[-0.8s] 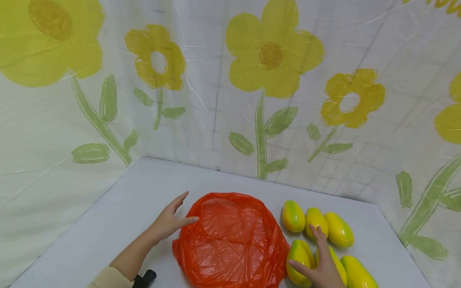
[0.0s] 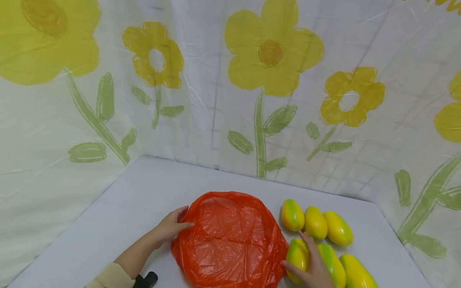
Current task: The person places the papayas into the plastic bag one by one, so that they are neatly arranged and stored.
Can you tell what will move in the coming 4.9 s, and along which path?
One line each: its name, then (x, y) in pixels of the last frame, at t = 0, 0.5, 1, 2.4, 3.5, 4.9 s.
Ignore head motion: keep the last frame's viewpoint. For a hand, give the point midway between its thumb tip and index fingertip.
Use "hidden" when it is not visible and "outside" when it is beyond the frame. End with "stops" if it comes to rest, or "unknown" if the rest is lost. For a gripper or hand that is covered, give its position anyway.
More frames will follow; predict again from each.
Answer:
yellow-green papaya: (297, 261) (293, 259) (294, 258) (295, 245) (263, 212) (220, 198)
right hand: (288, 244) (283, 250) (282, 252) (286, 239) (254, 206) (212, 191)

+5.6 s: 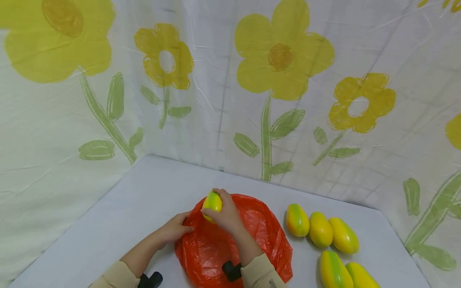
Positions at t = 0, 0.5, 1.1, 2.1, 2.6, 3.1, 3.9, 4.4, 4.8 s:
yellow-green papaya: (212, 206) (209, 212) (207, 214) (207, 214) (208, 216) stops
right hand: (205, 200) (201, 206) (200, 208) (200, 208) (202, 207) (209, 206) (245, 196) (270, 194) (284, 198)

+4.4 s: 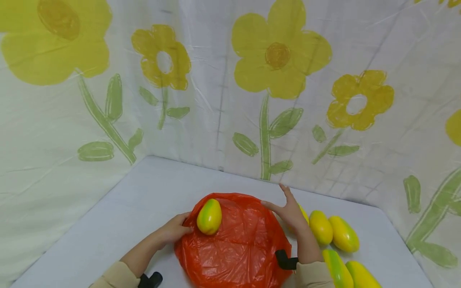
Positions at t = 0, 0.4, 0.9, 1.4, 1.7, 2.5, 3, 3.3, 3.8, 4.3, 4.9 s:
yellow-green papaya: (303, 215) (303, 215) (303, 215) (303, 215) (293, 217) (288, 216) (287, 213) (287, 214) (289, 212) (290, 207) (276, 201)
right hand: (269, 193) (283, 197) (287, 200) (286, 204) (284, 206) (284, 208) (282, 209) (283, 210) (285, 208) (286, 201) (274, 195)

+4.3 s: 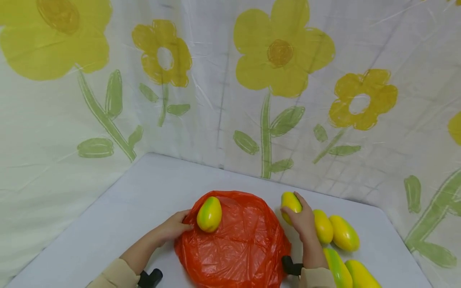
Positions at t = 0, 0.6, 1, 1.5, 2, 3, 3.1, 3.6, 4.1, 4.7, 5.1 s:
yellow-green papaya: (291, 206) (278, 201) (266, 200) (257, 199) (249, 198) (235, 204) (235, 205) (232, 209) (231, 209) (231, 211) (233, 212)
right hand: (287, 200) (274, 194) (263, 193) (254, 191) (245, 190) (231, 197) (231, 198) (228, 202) (226, 203) (228, 202) (232, 200)

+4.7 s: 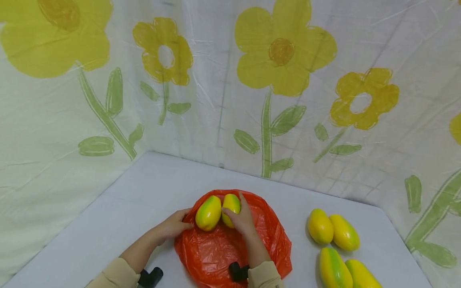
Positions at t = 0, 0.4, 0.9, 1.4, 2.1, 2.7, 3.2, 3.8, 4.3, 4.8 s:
right hand: (229, 201) (233, 200) (242, 197) (263, 198) (292, 211) (319, 231) (327, 245) (322, 250) (317, 254) (318, 255)

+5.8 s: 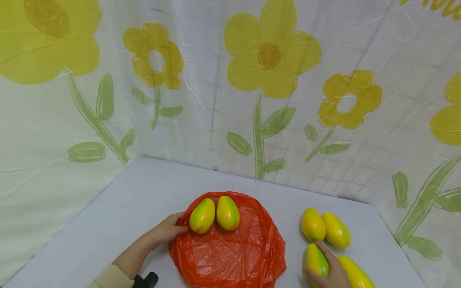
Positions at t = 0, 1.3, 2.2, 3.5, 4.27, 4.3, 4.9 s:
yellow-green papaya: (318, 264) (317, 258) (292, 231) (261, 208) (251, 207) stops
right hand: (306, 256) (308, 247) (286, 218) (257, 197) (249, 197) (248, 197) (245, 200)

